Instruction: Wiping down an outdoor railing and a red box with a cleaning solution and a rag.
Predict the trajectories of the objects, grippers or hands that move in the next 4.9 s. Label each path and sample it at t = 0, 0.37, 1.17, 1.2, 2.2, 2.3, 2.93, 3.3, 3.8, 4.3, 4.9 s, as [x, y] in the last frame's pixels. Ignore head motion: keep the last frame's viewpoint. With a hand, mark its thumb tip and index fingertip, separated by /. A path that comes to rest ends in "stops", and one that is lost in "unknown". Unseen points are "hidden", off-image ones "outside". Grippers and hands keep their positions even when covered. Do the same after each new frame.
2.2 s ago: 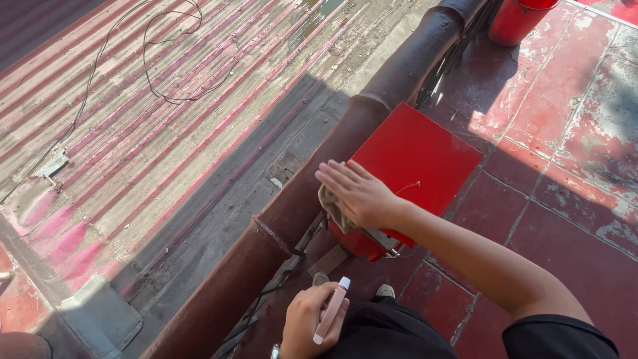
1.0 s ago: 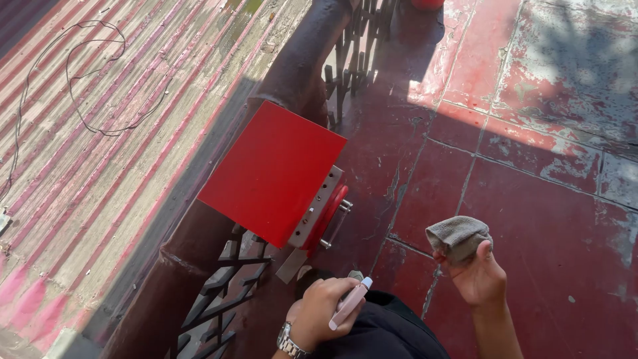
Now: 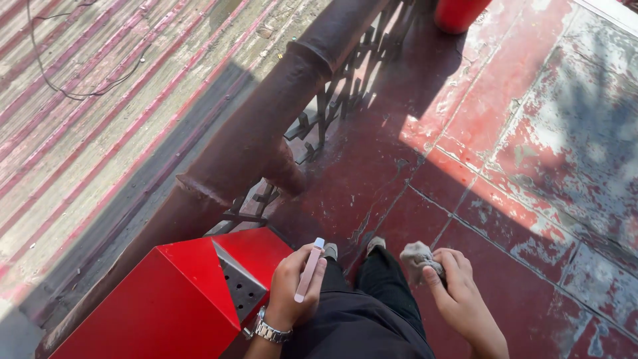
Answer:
pink spray bottle: [308, 273] [318, 247] [261, 235] [260, 234] [252, 229] [251, 234] [249, 229] [245, 228] [234, 224] [225, 233] [237, 230]
grey-beige rag: [421, 260] [456, 166] [260, 79] [260, 88] [289, 59] [300, 60] [279, 81] [217, 160] [236, 151] [241, 142] [287, 62]
left hand: [321, 261]/[319, 251] [320, 226]/[319, 228] [262, 220]/[263, 226] [263, 220]/[263, 225] [252, 214]/[250, 215] [250, 216]/[248, 217] [248, 211]/[244, 212] [244, 213]/[237, 211] [233, 205]/[226, 203] [223, 213]/[219, 211] [238, 212]/[230, 208]
right hand: [426, 270]/[432, 260] [460, 169]/[465, 159] [289, 95]/[286, 75] [286, 102]/[280, 80] [299, 74]/[290, 58] [311, 60]/[301, 47] [273, 77]/[258, 61] [237, 136]/[222, 132] [234, 150]/[204, 150] [250, 131]/[239, 116] [287, 67]/[282, 61]

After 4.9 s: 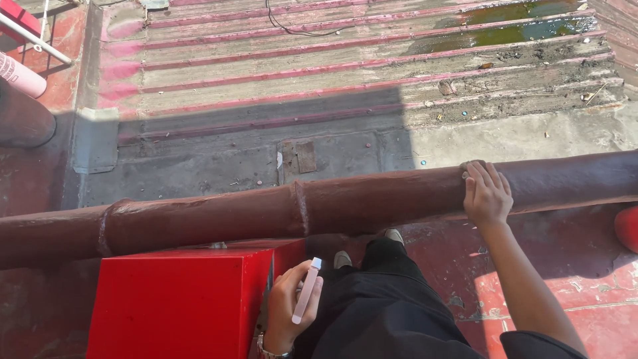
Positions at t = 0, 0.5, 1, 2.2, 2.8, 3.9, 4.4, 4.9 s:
pink spray bottle: [306, 292] [321, 309] [326, 310] [428, 255] [552, 225] [529, 190] [541, 193] [547, 201]
grey-beige rag: [469, 172] [400, 204] [380, 214] [555, 174] [513, 169] [635, 143] outside outside
left hand: [320, 278]/[316, 266] [331, 298]/[329, 283] [339, 300]/[337, 284] [441, 250]/[439, 239] [562, 219]/[554, 213] [540, 185]/[537, 175] [551, 189]/[551, 176] [558, 197]/[556, 184]
right hand: [465, 177]/[463, 165] [364, 216]/[360, 194] [344, 241]/[337, 219] [552, 184]/[562, 169] [518, 176]/[522, 158] [628, 147]/[626, 148] outside outside

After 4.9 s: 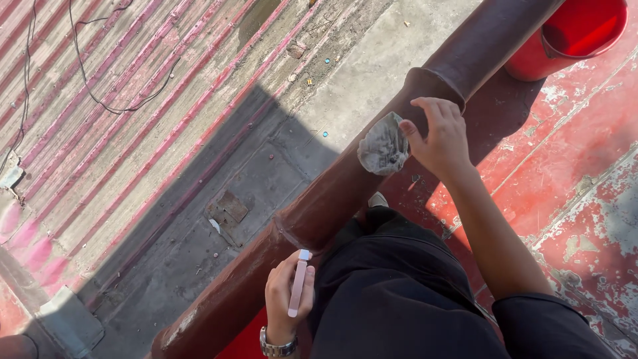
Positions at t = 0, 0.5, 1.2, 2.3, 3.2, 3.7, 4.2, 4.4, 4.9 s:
pink spray bottle: [298, 285] [344, 304] [403, 347] outside outside outside outside outside outside
grey-beige rag: [385, 145] [338, 174] [476, 257] [536, 295] [379, 227] hidden hidden hidden [350, 239]
left hand: [309, 267]/[305, 252] [353, 289]/[345, 275] [401, 327]/[397, 326] outside outside outside outside outside [364, 353]/[362, 349]
right hand: [400, 126]/[410, 106] [338, 199]/[329, 186] [484, 248]/[476, 242] [533, 290]/[520, 284] [389, 226]/[373, 213] [332, 216]/[331, 205] [325, 216]/[325, 213] [324, 215]/[323, 210] [352, 244]/[359, 242]

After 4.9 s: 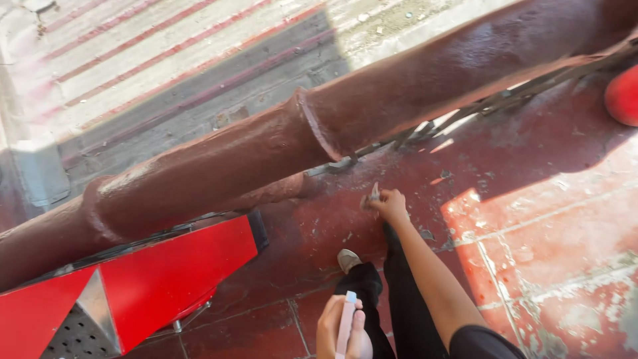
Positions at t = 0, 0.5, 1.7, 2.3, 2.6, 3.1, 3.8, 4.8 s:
pink spray bottle: [347, 327] [431, 353] [470, 310] [412, 331] [371, 339] [369, 338] [364, 330] [396, 323]
grey-beige rag: [372, 197] [496, 282] [481, 113] [439, 134] [467, 129] [424, 148] [436, 160] [390, 214]
left hand: [359, 313]/[358, 307] [451, 338]/[441, 334] [485, 301]/[470, 301] [426, 319]/[417, 317] [382, 327]/[378, 327] [383, 331]/[378, 329] [374, 322]/[370, 324] [415, 318]/[408, 313]
right hand: [372, 203]/[380, 205] [503, 271]/[505, 264] [468, 132]/[475, 115] [440, 148]/[430, 124] [449, 138]/[445, 130] [423, 159]/[429, 133] [433, 169]/[437, 152] [391, 216]/[394, 215]

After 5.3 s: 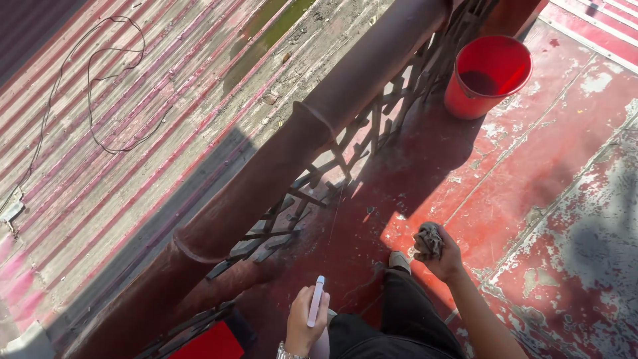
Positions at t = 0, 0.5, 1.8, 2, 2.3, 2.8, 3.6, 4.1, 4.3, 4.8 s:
pink spray bottle: [316, 305] [354, 251] [317, 179] [320, 169] [362, 132] [489, 69] outside outside outside outside
grey-beige rag: [430, 241] [416, 178] [352, 131] [365, 135] [384, 133] [516, 71] outside outside outside outside
left hand: [325, 293]/[323, 298] [367, 234]/[358, 241] [331, 169]/[326, 171] [336, 159]/[332, 161] [376, 125]/[379, 114] [504, 60]/[508, 52] outside outside outside outside
right hand: [438, 227]/[419, 229] [420, 163]/[413, 164] [349, 128]/[350, 127] [367, 129]/[369, 131] [391, 138]/[385, 132] [532, 67]/[530, 68] outside outside outside outside

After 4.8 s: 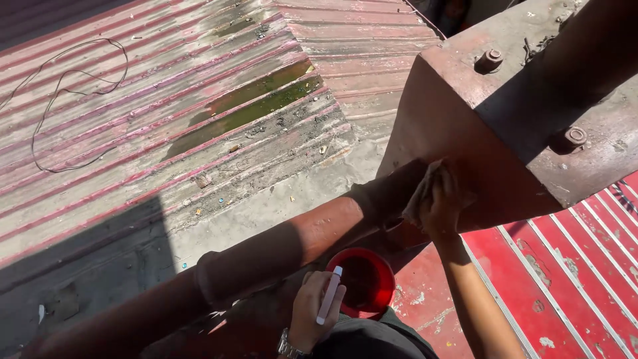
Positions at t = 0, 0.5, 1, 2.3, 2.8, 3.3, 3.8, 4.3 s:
pink spray bottle: [329, 296] [310, 309] [258, 305] outside outside [141, 354] [140, 349] [143, 348]
grey-beige rag: [423, 194] [397, 178] [364, 189] [352, 209] [285, 230] [222, 267] [279, 233] [323, 222]
left hand: [342, 286]/[335, 278] [321, 301]/[317, 289] [266, 298]/[266, 288] outside/[194, 358] outside/[147, 357] [153, 356]/[160, 333] [155, 345]/[159, 328] [157, 344]/[159, 328]
right hand: [422, 193]/[425, 175] [390, 182]/[390, 173] [369, 188]/[369, 180] [354, 210]/[356, 201] [281, 236]/[289, 219] [228, 272]/[230, 253] [261, 236]/[266, 228] [308, 204]/[321, 202]

